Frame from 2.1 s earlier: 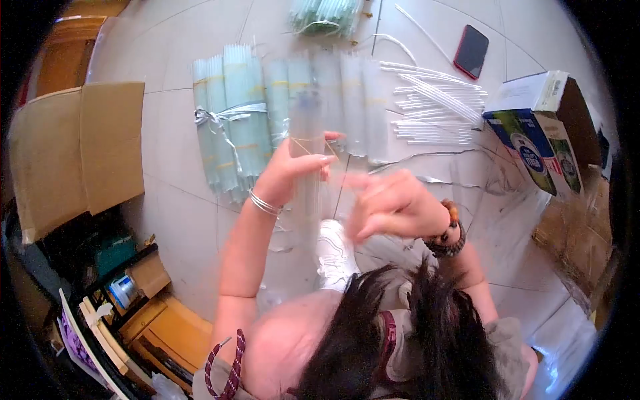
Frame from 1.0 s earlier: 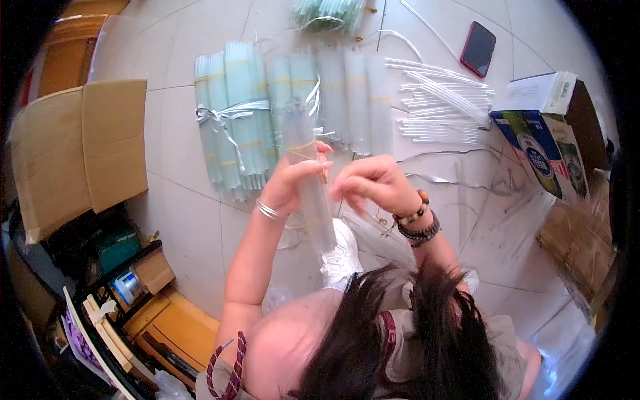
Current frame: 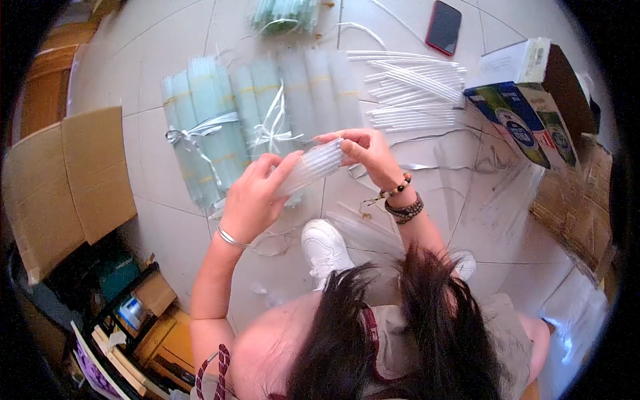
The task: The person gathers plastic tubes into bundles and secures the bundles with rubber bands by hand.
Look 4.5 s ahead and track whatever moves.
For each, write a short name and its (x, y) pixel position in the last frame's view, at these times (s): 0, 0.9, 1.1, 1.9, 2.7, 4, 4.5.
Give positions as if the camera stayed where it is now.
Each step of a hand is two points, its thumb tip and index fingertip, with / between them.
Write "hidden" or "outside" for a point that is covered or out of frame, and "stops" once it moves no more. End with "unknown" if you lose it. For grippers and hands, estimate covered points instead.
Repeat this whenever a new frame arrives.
bundle of clear plastic tubes: (295, 175) (387, 103) (409, 7) outside stops
bunch of clear plastic tubes: (413, 92) (413, 92) (413, 92) (413, 92) (416, 93) (473, 126) (459, 91)
left hand: (283, 197)/(299, 153) (359, 119)/(381, 91) (361, 144)/(369, 117) (352, 183)/(358, 166) (363, 209)/(369, 199) (366, 154)/(366, 152) (440, 94)/(435, 72)
right hand: (335, 142)/(322, 141) (383, 137)/(384, 115) (400, 24)/(414, 19) (406, 54)/(400, 42) (417, 104)/(407, 90) (464, 107)/(463, 107) (419, 114)/(425, 98)

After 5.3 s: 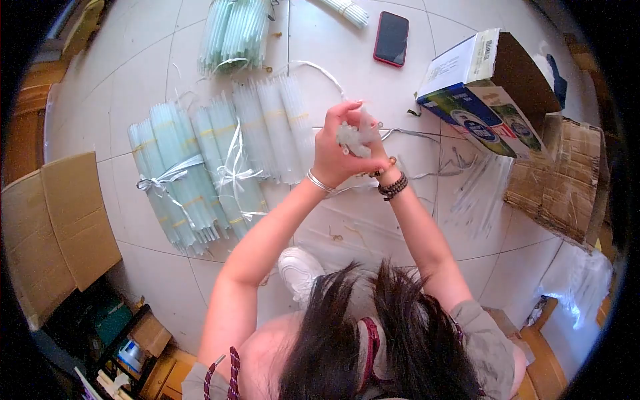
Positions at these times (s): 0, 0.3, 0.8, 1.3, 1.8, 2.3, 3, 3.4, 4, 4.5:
bunch of clear plastic tubes: (358, 135) (346, 135) (273, 123) (272, 144) (272, 144) (350, 201) (346, 201) (348, 201) (343, 197) (333, 184)
small handful of clear tubes: hidden hidden (408, 183) (425, 195) (443, 185) (398, 185) (378, 199) (380, 201) (365, 199) (503, 196)
left hand: (388, 156)/(359, 106) (371, 129)/(356, 119) (257, 88)/(263, 86) (256, 107)/(262, 111) (265, 113)/(266, 117) (381, 194)/(365, 179) (365, 193)/(359, 179) (364, 189)/(362, 179) (363, 185)/(362, 178) (368, 186)/(353, 172)
right hand: (335, 140)/(333, 125) (325, 142)/(326, 120) (408, 185)/(428, 170) (421, 197)/(443, 187) (434, 201)/(441, 199) (367, 170)/(375, 173) (353, 183)/(358, 181) (353, 183)/(358, 182) (352, 184)/(357, 180) (491, 191)/(490, 195)

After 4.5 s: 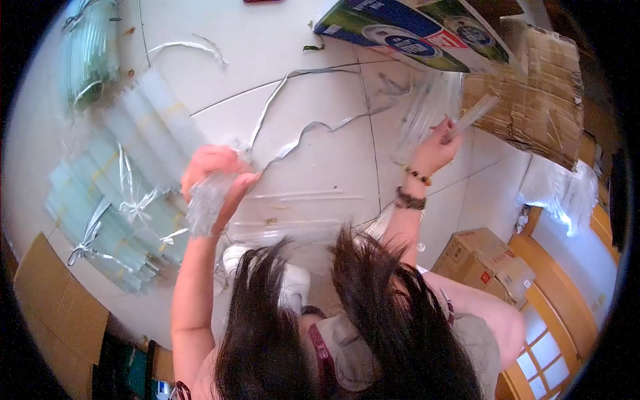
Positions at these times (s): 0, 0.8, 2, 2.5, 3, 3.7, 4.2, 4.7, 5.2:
bunch of clear plastic tubes: (213, 190) (216, 170) (112, 198) (80, 224) (98, 258) (108, 271) (116, 265) (126, 260) (174, 215)
yellow rubber band: hidden hidden (128, 70) (104, 162) (120, 234) (139, 249) (156, 249) (165, 234) (176, 280)
left hand: (259, 172)/(232, 164) (240, 154)/(232, 153) (142, 205)/(135, 203) (95, 214)/(91, 212) (121, 246)/(112, 257) (135, 258)/(124, 263) (145, 258)/(141, 255) (153, 260)/(151, 257) (182, 227)/(175, 223)
right hand: (444, 119)/(444, 123) (241, 179)/(273, 88) (126, 71)/(131, 62) (104, 163)/(100, 147) (133, 229)/(107, 206) (151, 247)/(148, 233) (168, 230)/(185, 233) (174, 195)/(112, 157) (251, 356)/(169, 338)

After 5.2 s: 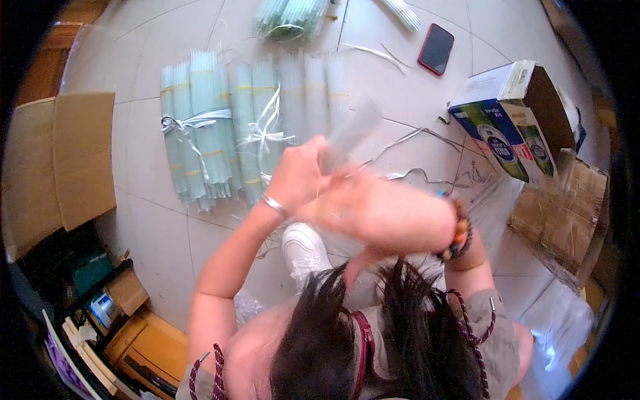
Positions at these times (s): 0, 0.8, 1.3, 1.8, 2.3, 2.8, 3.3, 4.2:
bunch of clear plastic tubes: (330, 155) (279, 152) (292, 161) (289, 161) (174, 223) (168, 238) (190, 205) (301, 187)
yellow rubber band: (320, 190) (280, 156) (334, 130) (251, 188) (194, 232) (189, 250) (209, 238) hidden
yellow rubber band: hidden hidden hidden hidden hidden (258, 244) (242, 186) (352, 153)
left hand: (330, 166)/(323, 160) (307, 165)/(308, 148) (272, 182)/(276, 154) (225, 147)/(220, 116) (161, 196)/(166, 203) (166, 214)/(171, 216) (207, 184)/(209, 176) (304, 172)/(295, 160)
right hand: (358, 273)/(315, 213) (368, 250)/(314, 208) (320, 163)/(301, 126) (269, 184)/(271, 173) (261, 253)/(260, 243) (263, 243)/(261, 240) (248, 185)/(252, 174) (393, 122)/(375, 116)

